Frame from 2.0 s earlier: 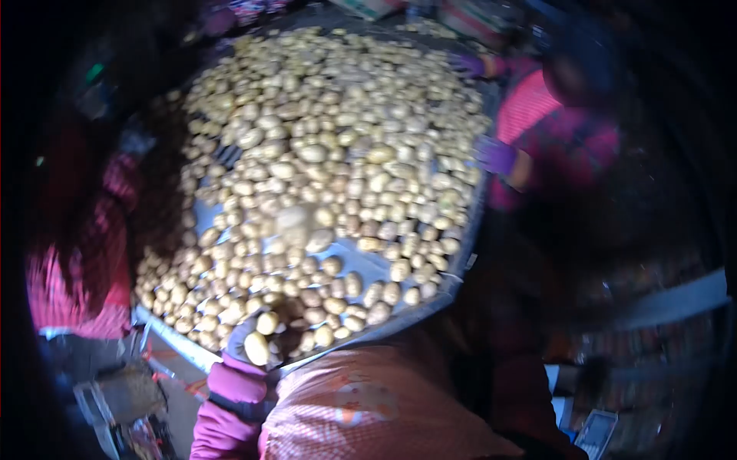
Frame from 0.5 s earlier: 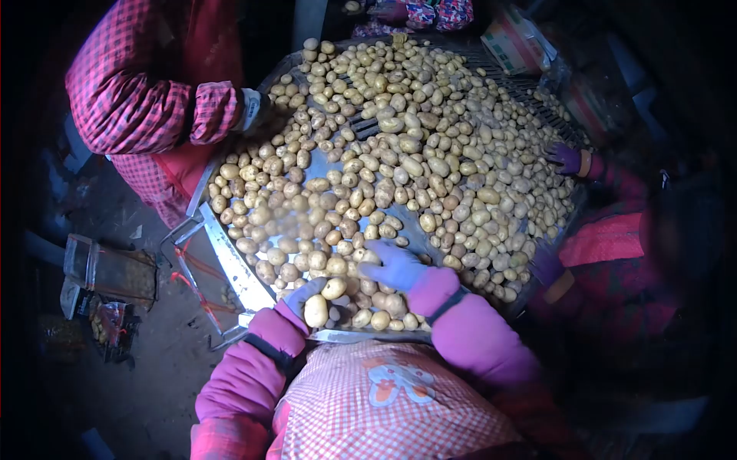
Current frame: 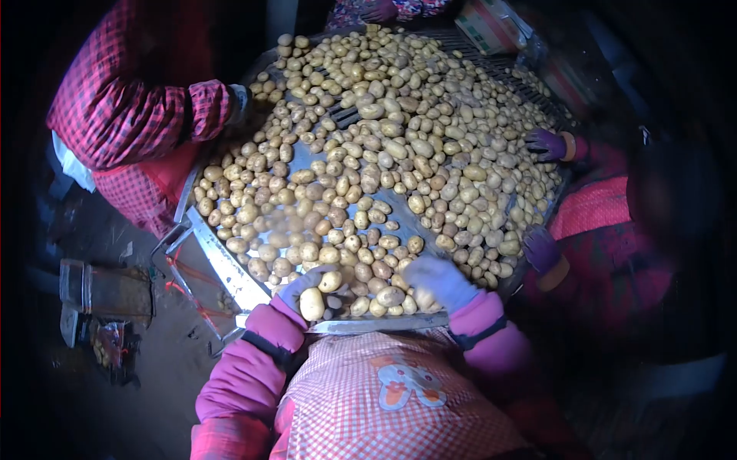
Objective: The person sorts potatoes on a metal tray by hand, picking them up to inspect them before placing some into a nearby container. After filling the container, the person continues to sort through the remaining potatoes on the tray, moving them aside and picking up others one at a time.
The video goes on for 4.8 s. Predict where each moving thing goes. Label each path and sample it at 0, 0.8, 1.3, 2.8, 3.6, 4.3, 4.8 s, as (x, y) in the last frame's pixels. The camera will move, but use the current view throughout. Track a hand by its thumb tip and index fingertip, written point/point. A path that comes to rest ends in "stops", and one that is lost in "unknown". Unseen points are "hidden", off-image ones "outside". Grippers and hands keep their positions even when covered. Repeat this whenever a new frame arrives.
pair of smooth yellow potatoes: (320, 294) (360, 295) (381, 285) (414, 339) (434, 357) (449, 369) hidden
pair of mottled tan potatoes: (424, 297) (404, 280) (425, 269) (409, 346) (492, 442) hidden hidden
left hand: (316, 272)/(334, 270) (336, 257)/(371, 269) (374, 256)/(402, 264) (424, 341)/(419, 321) (458, 409)/(450, 401) (451, 363)/(453, 356) (247, 292)/(245, 277)
right hand: (406, 281)/(402, 267) (405, 275)/(392, 276) (436, 260)/(426, 249) (416, 326)/(399, 321) (492, 444)/(493, 441) (483, 388)/(480, 376) (430, 281)/(442, 269)

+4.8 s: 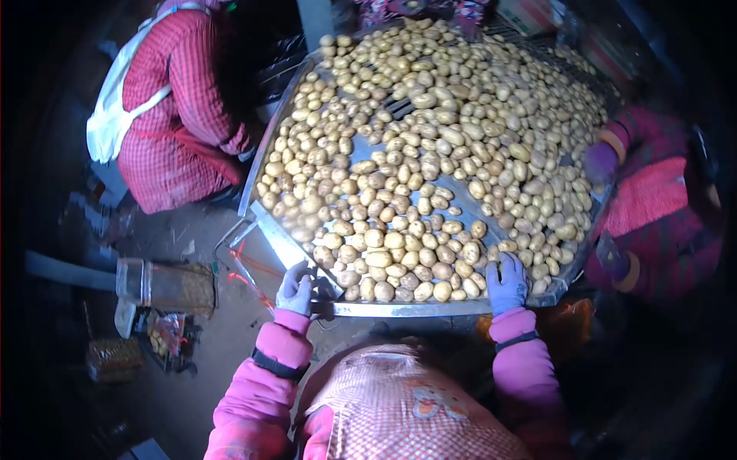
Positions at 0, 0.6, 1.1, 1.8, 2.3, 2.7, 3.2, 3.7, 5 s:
long brown-spotted potato: hidden hidden hidden hidden hidden (375, 236) (381, 259) (378, 274) (372, 274)
large blemished yellow potato: hidden hidden hidden hidden hidden hidden (431, 136) (431, 147) (372, 243)
left hand: (312, 277)/(310, 264) (370, 254)/(373, 220) (282, 270)/(257, 250) (367, 266)/(353, 238) (367, 265)/(352, 238) (359, 214)/(375, 213) (362, 246)/(378, 243) (364, 251)/(380, 249) (344, 239)/(373, 228)
right hand: (492, 265)/(503, 253) (489, 264)/(502, 250) (490, 262)/(498, 249) (368, 216)/(360, 186) (400, 171)/(399, 153) (396, 179)/(393, 165) (443, 171)/(439, 139) (435, 152)/(436, 140) (428, 131)/(420, 126)

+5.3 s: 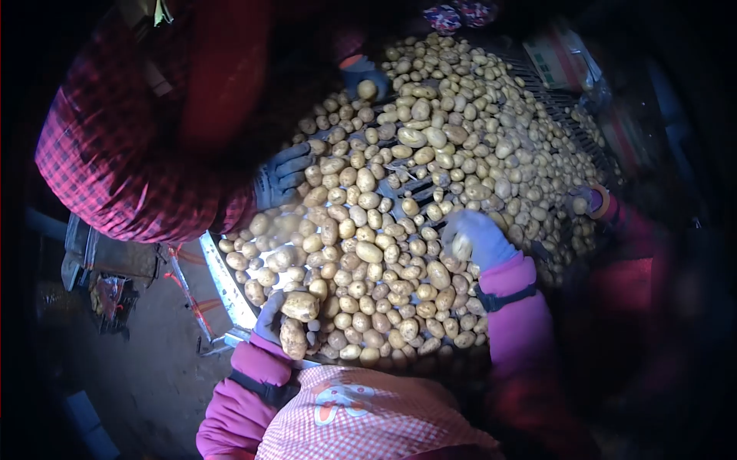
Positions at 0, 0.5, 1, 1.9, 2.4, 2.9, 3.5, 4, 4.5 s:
long brown-spotted potato: (294, 337) (294, 340) (260, 365) (352, 427) outside (414, 459) (400, 457) (399, 434) hidden
large blemished yellow potato: (301, 306) (302, 309) (267, 333) (377, 405) (444, 450) (434, 449) (423, 445) (420, 424) (420, 419)
smooth oval potato: hidden hidden (304, 331) (411, 443) (460, 459) (471, 443) (492, 412) hidden hidden
pale yellow potato: (461, 246) (398, 304) (325, 365) outside outside (454, 456) (474, 428) hidden hidden
left hand: (277, 294)/(308, 296) (277, 294)/(311, 297) (237, 315)/(289, 319) (350, 387)/(390, 392) (443, 435)/(449, 446) (437, 436)/(439, 448) (427, 435)/(430, 435) (424, 409)/(423, 420) (451, 439)/(438, 442)
right hand: (450, 220)/(439, 228) (431, 292)/(434, 273) (317, 341)/(306, 326) (411, 458)/(410, 430) outside/(461, 455) (479, 451)/(475, 437) (490, 420)/(493, 416) (466, 440)/(492, 428) (438, 408)/(441, 390)

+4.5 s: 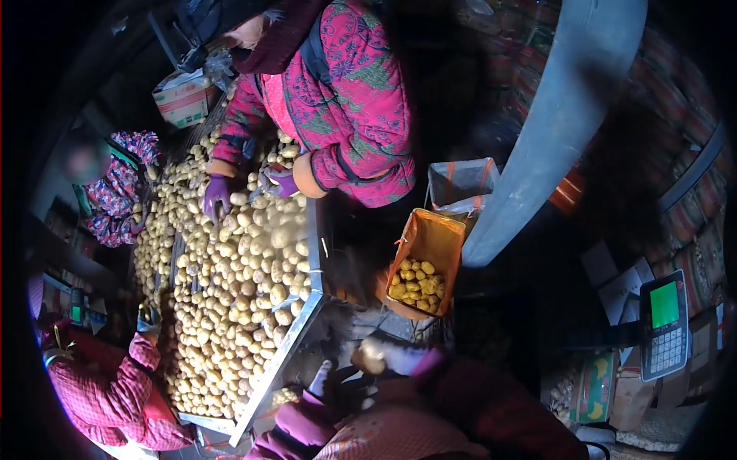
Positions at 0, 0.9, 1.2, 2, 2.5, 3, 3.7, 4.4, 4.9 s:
left hand: (328, 358)/(363, 364) (293, 369)/(307, 345) outside (200, 363)/(194, 352) (212, 348)/(203, 338) (208, 366)/(197, 355) (199, 329)/(191, 322) (191, 319)/(183, 310) (194, 316)/(188, 305)
right hand: (360, 338)/(347, 325) (394, 254)/(389, 246) (271, 328)/(264, 315) (261, 315)/(260, 305) (261, 316)/(261, 305) (263, 316)/(261, 306) (259, 318)/(257, 314) (260, 317)/(259, 311) (261, 316)/(262, 305)

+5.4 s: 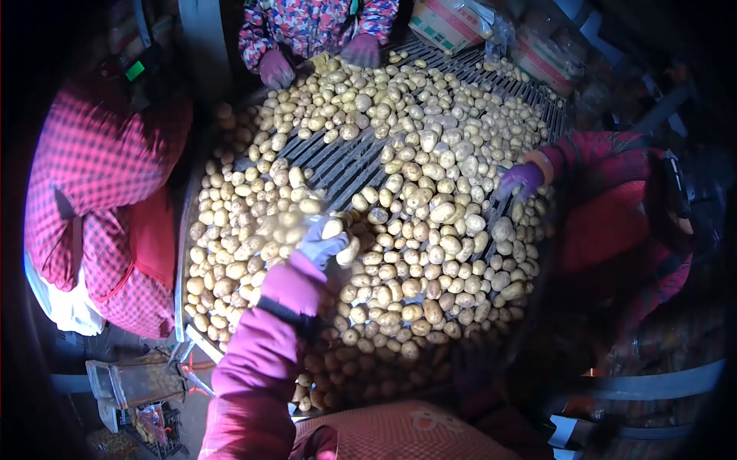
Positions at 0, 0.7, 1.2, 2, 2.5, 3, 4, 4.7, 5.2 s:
handful of pale oblong potatoes: (340, 239) (399, 374) (483, 435) hidden hidden hidden hidden hidden hidden
left hand: (345, 244)/(342, 230) (384, 351)/(414, 353) (506, 435)/(495, 411) (406, 405)/(405, 396) (369, 411)/(356, 383) (365, 349)/(357, 301) (368, 370)/(364, 337) (335, 377)/(324, 345) (322, 407)/(314, 384)
right hand: (458, 351)/(464, 343) (454, 358)/(455, 347) (479, 415)/(475, 410) (524, 407)/(525, 403) (468, 344)/(478, 331) stops

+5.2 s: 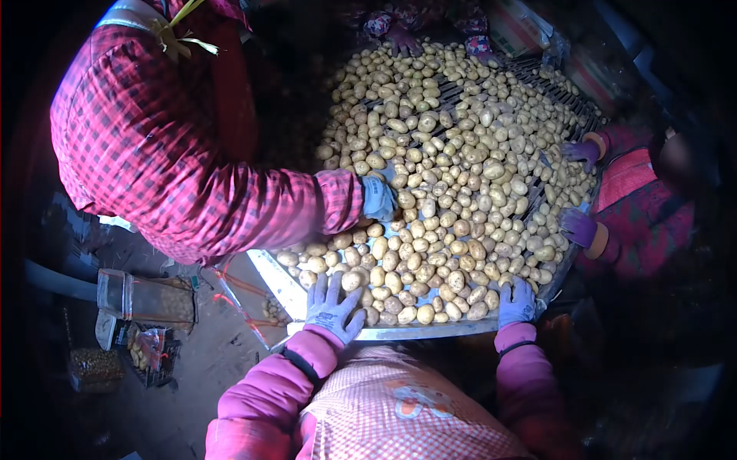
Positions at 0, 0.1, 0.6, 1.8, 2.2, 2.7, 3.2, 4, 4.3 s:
small yellow potato: hidden hidden hidden hidden hidden (498, 283) (504, 287) (529, 309) hidden
left hand: (361, 315)/(360, 289) (361, 315)/(360, 290) (361, 314)/(353, 285) (358, 312)/(353, 283) (358, 311)/(352, 284) (360, 312)/(357, 284) (358, 311)/(355, 282) (428, 318)/(432, 290) (426, 311)/(427, 289)
right hand: (505, 285)/(514, 278) (505, 285)/(513, 278) (508, 285)/(514, 279) (409, 274)/(410, 239) (397, 269)/(408, 251) (486, 292)/(494, 286) (503, 287)/(507, 283) (539, 300)/(531, 298) (549, 345)/(541, 342)

